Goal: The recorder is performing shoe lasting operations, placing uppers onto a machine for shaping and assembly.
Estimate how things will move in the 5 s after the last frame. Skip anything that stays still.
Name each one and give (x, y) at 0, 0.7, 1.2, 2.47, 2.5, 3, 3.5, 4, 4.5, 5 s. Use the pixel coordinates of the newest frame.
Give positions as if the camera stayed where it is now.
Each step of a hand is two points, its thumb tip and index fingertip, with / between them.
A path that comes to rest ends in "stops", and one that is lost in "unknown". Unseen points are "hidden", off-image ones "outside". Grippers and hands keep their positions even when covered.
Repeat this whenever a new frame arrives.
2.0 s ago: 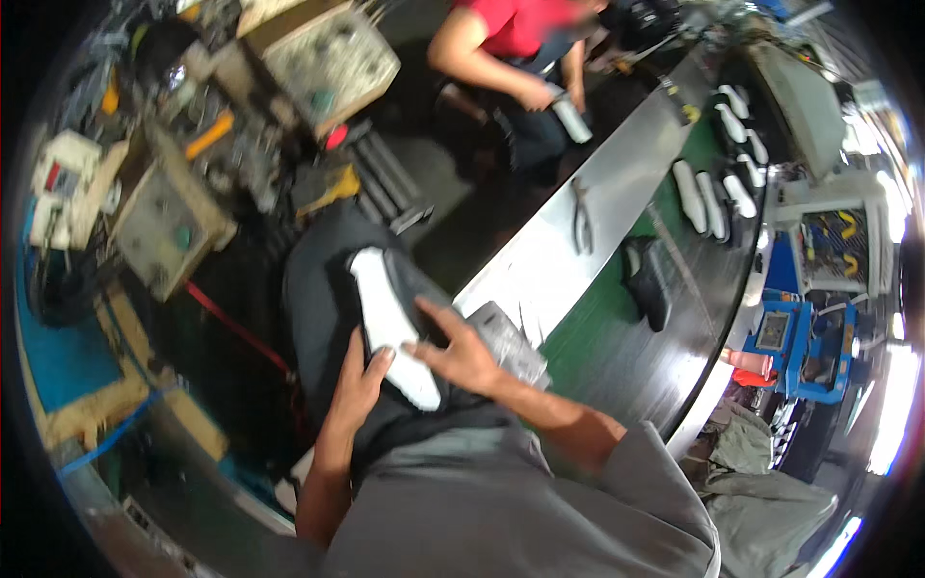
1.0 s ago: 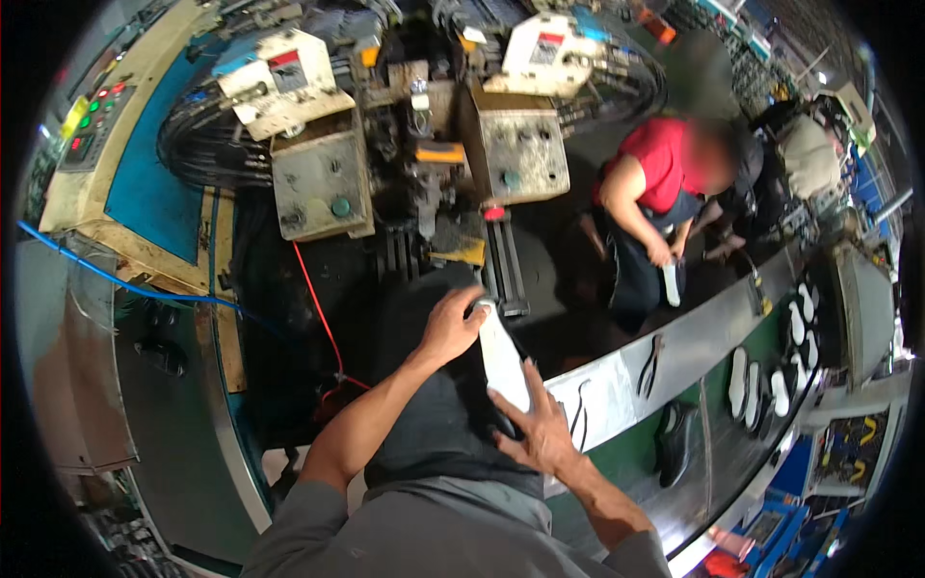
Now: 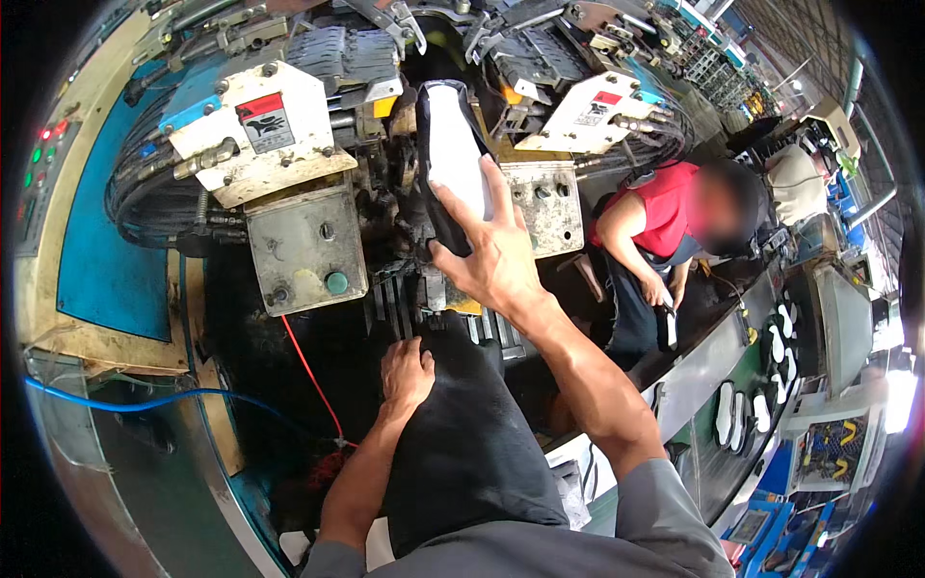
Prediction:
black lasted shoe with white insole: (454, 162) (445, 125) (430, 73) (429, 95) (429, 95) (429, 95) (429, 95) (442, 154) (450, 174) (450, 174)
left hand: (428, 352)/(418, 339) (420, 358)/(413, 344) (418, 358)/(413, 344) (422, 357)/(416, 346) (419, 358)/(413, 347) (406, 365)/(401, 352) (395, 360)/(391, 349) (415, 355)/(409, 346) (404, 359)/(400, 348) (404, 359)/(398, 349)
right hand: (441, 247)/(442, 181) (424, 193)/(426, 134) (411, 121)/(418, 69) (436, 285)/(467, 244) (432, 276)/(465, 235) (410, 251)/(422, 220) (454, 328)/(473, 296) (442, 254)/(443, 180) (461, 277)/(508, 218) (479, 273)/(488, 242)

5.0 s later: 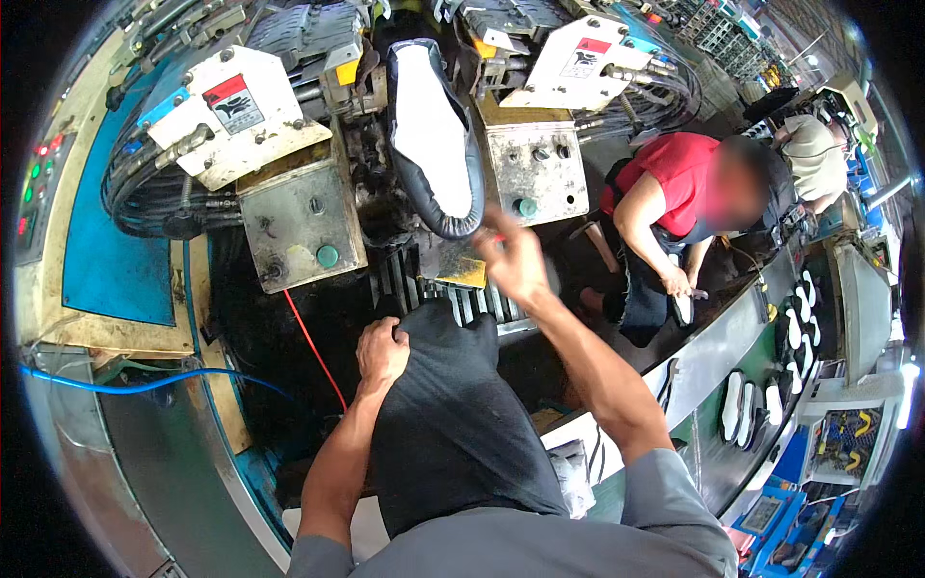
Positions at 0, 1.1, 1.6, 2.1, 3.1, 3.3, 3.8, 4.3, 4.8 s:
black lasted shoe with white insole: (431, 137) (413, 39) (430, 20) (440, 32) stops
black lasted shoe with white insole: (670, 465) (670, 465) (670, 465) (670, 465) (635, 477) (588, 446) (523, 450) (512, 453) (533, 411)
left hand: (404, 330)/(398, 320) (411, 330)/(407, 320) (413, 331)/(410, 321) (407, 306)/(404, 297) (596, 406)/(592, 394) (594, 366)/(603, 369) (503, 390)/(509, 375) (521, 497)/(539, 436) (515, 362)/(508, 337)
right hand: (470, 238)/(481, 207) (399, 96)/(400, 41) (396, 85)/(407, 31) (604, 530)/(621, 520) (621, 510)/(633, 489) (602, 495)/(605, 464) (524, 486)/(552, 431) (514, 455)/(560, 415) (534, 479)/(541, 436)

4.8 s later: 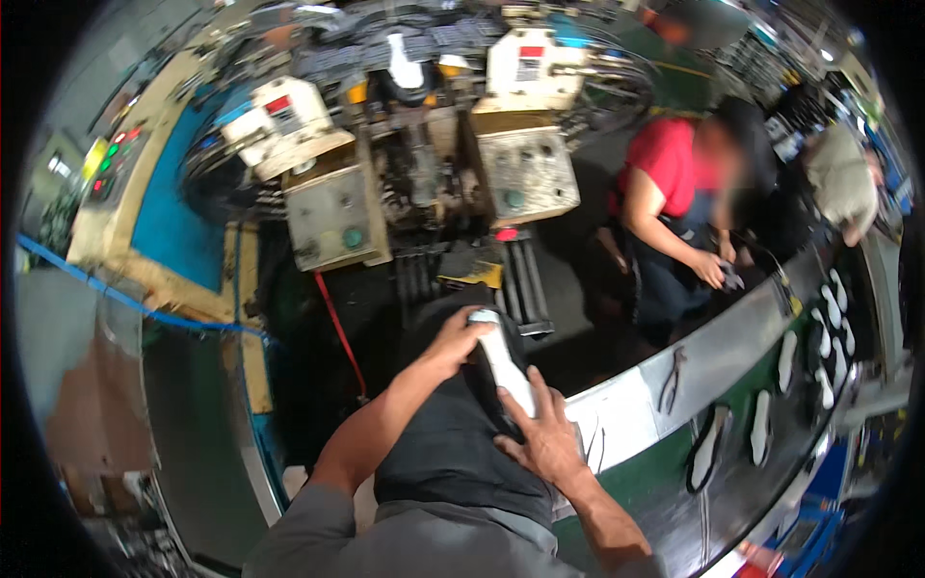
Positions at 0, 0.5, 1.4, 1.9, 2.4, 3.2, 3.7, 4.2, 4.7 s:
black lasted shoe with white insole: (406, 66) (406, 66) (406, 66) (378, 153) (358, 331) (382, 335) (399, 342) (415, 312) (413, 288)
black lasted shoe with white insole: (503, 368) (497, 357) (544, 337) (466, 140) (404, 125) (405, 137) (402, 119) (392, 70) (377, 85)
left hand: (489, 325)/(488, 309) (468, 308)/(473, 305) (386, 192)/(387, 200) (366, 161)/(389, 160) (351, 342)/(372, 334) (372, 349)/(375, 333) (396, 362)/(411, 341) (417, 339)/(421, 340) (410, 325)/(410, 313)
right hand: (505, 439)/(507, 388) (511, 430)/(494, 396) (539, 412)/(551, 371) (479, 229)/(463, 171) (410, 187)/(397, 140) (393, 247)/(387, 205) (403, 172)/(392, 136) (386, 96)/(382, 73) (378, 103)/(378, 78)

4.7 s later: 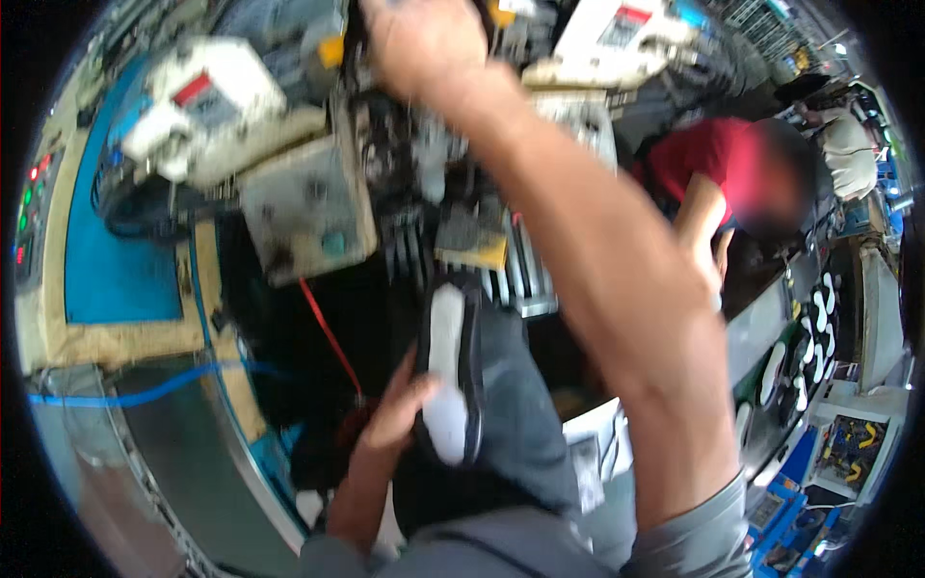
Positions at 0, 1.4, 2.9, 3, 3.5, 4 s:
black lasted shoe with white insole: (449, 373) hidden (189, 446) stops
black lasted shoe with white insole: (707, 458) (707, 458) (562, 432) (521, 453) (506, 450) (524, 394)
left hand: (433, 381)/(423, 344) (197, 368)/(201, 351) (531, 480)/(562, 443) (516, 513)/(527, 443) (510, 489)/(520, 444) (509, 339)/(502, 312)
right hand: (380, 60)/(380, 16) (570, 419)/(567, 405) (534, 441)/(587, 380) (517, 438)/(567, 386) (514, 442)/(554, 409) (532, 466)/(528, 424)

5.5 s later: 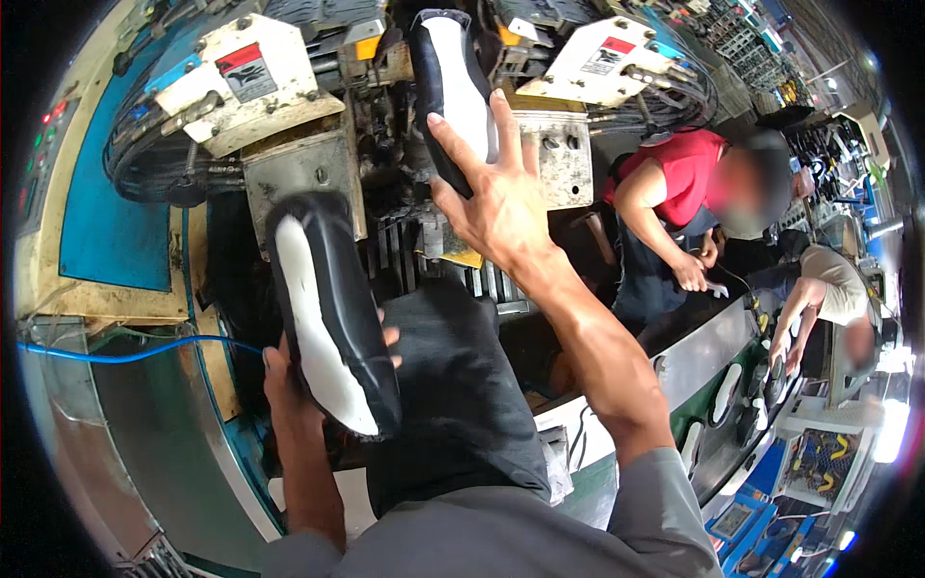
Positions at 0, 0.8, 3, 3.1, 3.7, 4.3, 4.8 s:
black lasted shoe with white insole: (330, 318) (373, 372) (387, 419) (351, 437) hidden hidden hidden
black lasted shoe with white insole: (454, 98) (368, 4) stops
black lasted shoe with white insole: (691, 448) (691, 448) (691, 448) (691, 448) (691, 448) (671, 448) (671, 460)
left hand: (271, 350)/(341, 289) (354, 372)/(349, 348) (377, 439)/(375, 384) (353, 442)/(354, 402) (197, 360)/(195, 342) (364, 323)/(368, 310) (330, 330)/(328, 321)
right hand: (443, 187)/(432, 123) (426, 257)/(427, 230) (397, 321)/(398, 300) (395, 346)/(398, 319) (521, 389)/(515, 375) (649, 479)/(669, 474) (652, 456)/(674, 453)

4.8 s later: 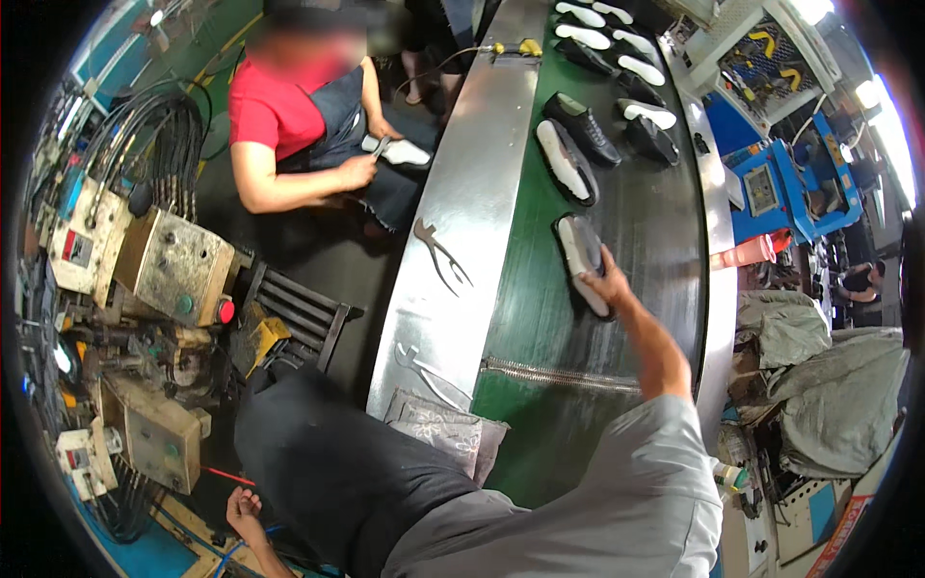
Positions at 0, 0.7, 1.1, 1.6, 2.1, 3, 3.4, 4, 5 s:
black lasted shoe with white insole: (584, 264) (416, 368) (249, 505) (245, 555) (228, 561) (224, 552) (223, 544) (215, 540) (253, 517)
left hand: (237, 502)/(237, 496) (384, 395)/(355, 350) (269, 466)/(277, 451) (254, 479)/(234, 454) (237, 475)/(232, 458) (251, 480)/(241, 462) (251, 476)/(241, 461) (253, 476)/(245, 454) (319, 501)/(309, 476)
right hand: (569, 278)/(592, 245) (437, 364)/(451, 329) (313, 440)/(312, 413) (275, 478)/(260, 438) (241, 473)/(230, 451) (264, 483)/(248, 440) (262, 480)/(249, 438) (266, 484)/(243, 436) (344, 505)/(318, 460)

